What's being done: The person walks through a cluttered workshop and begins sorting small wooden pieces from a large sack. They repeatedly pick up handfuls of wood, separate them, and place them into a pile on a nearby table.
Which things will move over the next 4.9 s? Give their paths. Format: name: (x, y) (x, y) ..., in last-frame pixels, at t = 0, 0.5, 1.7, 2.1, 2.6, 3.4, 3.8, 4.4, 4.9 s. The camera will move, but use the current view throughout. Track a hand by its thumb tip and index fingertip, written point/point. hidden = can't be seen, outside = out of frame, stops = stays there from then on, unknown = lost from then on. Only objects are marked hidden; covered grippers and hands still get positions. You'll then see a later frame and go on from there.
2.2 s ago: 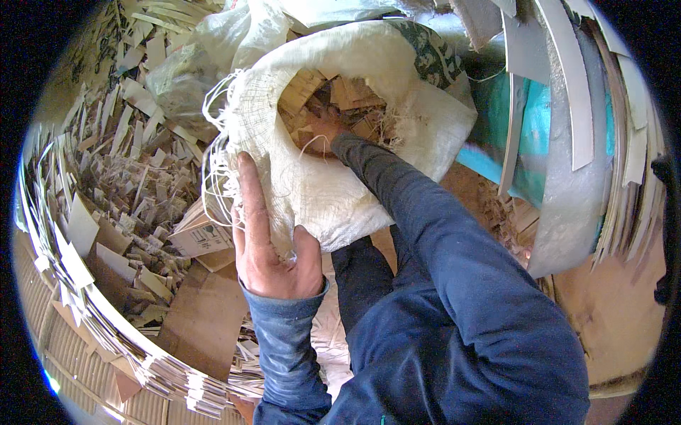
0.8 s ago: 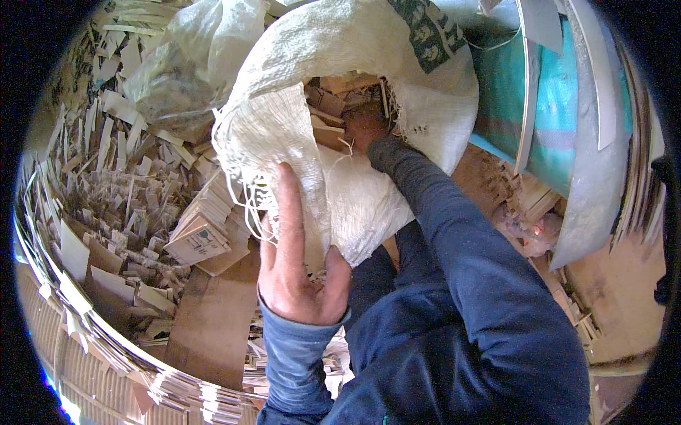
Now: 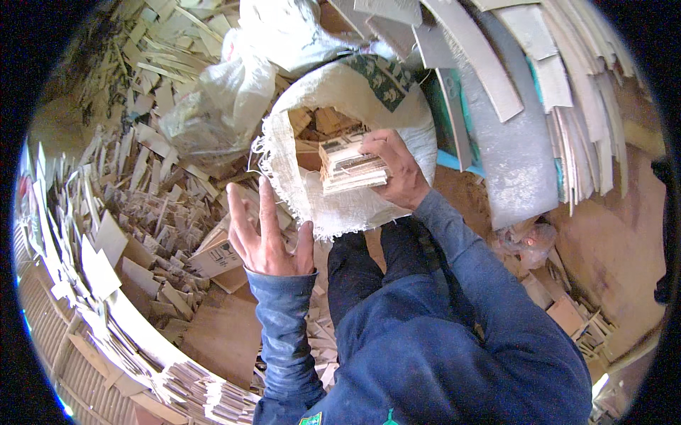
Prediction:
thick stack of plywood squares: (351, 164) (346, 155) (308, 297) (299, 289) (256, 294) (278, 278) (277, 280) (278, 278) (280, 275)
few thin plywood pieces: hidden hidden hidden hidden hidden hidden (390, 152) (380, 155) (365, 152)
left hand: (303, 226)/(261, 179) (303, 154)/(322, 123) (263, 282)/(307, 214) (260, 274)/(291, 220) (258, 308)/(252, 297) (266, 290)/(273, 276) stops
right hand: (362, 177)/(365, 147) (367, 152)/(360, 104) (325, 360)/(275, 301) (333, 351)/(300, 300) (368, 161)/(366, 158) (379, 184)/(378, 176) (398, 143)/(394, 132) (388, 154)/(381, 141) (382, 153)/(374, 139)

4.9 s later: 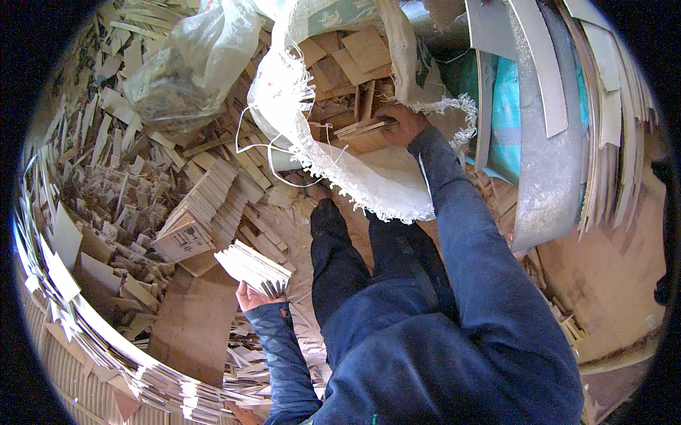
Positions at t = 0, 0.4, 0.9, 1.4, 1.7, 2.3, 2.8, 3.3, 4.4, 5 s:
thick stack of plywood squares: (253, 268) (253, 268) (250, 267) (250, 260) (241, 241) (266, 236) (269, 249) (270, 250) (285, 261) (284, 257)
few thin plywood pieces: (362, 129) (351, 126) (344, 139) (323, 103) (385, 148) (304, 269) (249, 324) hidden hidden hidden
left hand: (241, 284)/(248, 268) (238, 283)/(248, 266) (237, 280)/(246, 266) (237, 276)/(242, 260) (233, 272)/(227, 255) (240, 244)/(255, 208) (223, 263)/(284, 235) (226, 275)/(234, 217) (249, 270)/(258, 238) unknown
right hand: (382, 133)/(375, 115) (367, 130)/(366, 118) (345, 135)/(348, 127) (335, 107)/(333, 92) (411, 146)/(412, 131) (307, 260)/(312, 228) (268, 360)/(255, 321) (386, 104)/(366, 102) (388, 91)/(390, 83) (382, 95)/(383, 88)

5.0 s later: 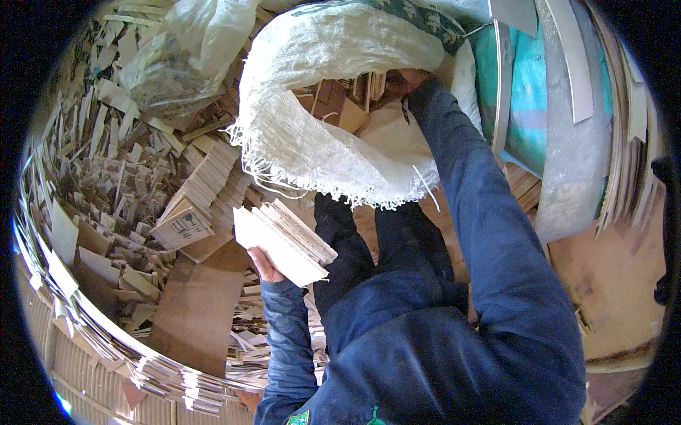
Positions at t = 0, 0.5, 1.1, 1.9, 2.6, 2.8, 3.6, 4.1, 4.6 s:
thick stack of plywood squares: (283, 244) (282, 241) (282, 241) (256, 282) (212, 401) (196, 420) (150, 415) outside outside
small handful of plywood pieces: (372, 87) (371, 86) (371, 86) (418, 166) hidden hidden hidden hidden hidden
right hand: (390, 72)/(390, 65) (378, 78)/(379, 71) (374, 75)/(378, 67) (449, 197)/(463, 176) outside/(180, 410) outside/(172, 417) (158, 424)/(141, 411) outside outside

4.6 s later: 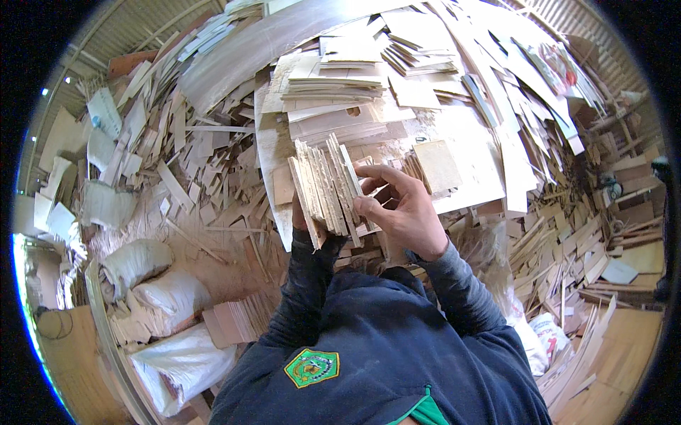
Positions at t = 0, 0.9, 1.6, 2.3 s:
thick stack of plywood squares: (325, 191) (332, 201) (344, 187) (353, 183)
left hand: (300, 184)/(334, 167) (287, 199)/(333, 169) (296, 183)/(325, 165) (318, 163)/(321, 166)
right hand: (358, 202)/(359, 173) (360, 223)/(365, 176) (361, 218)/(383, 160) (450, 154)/(437, 160)

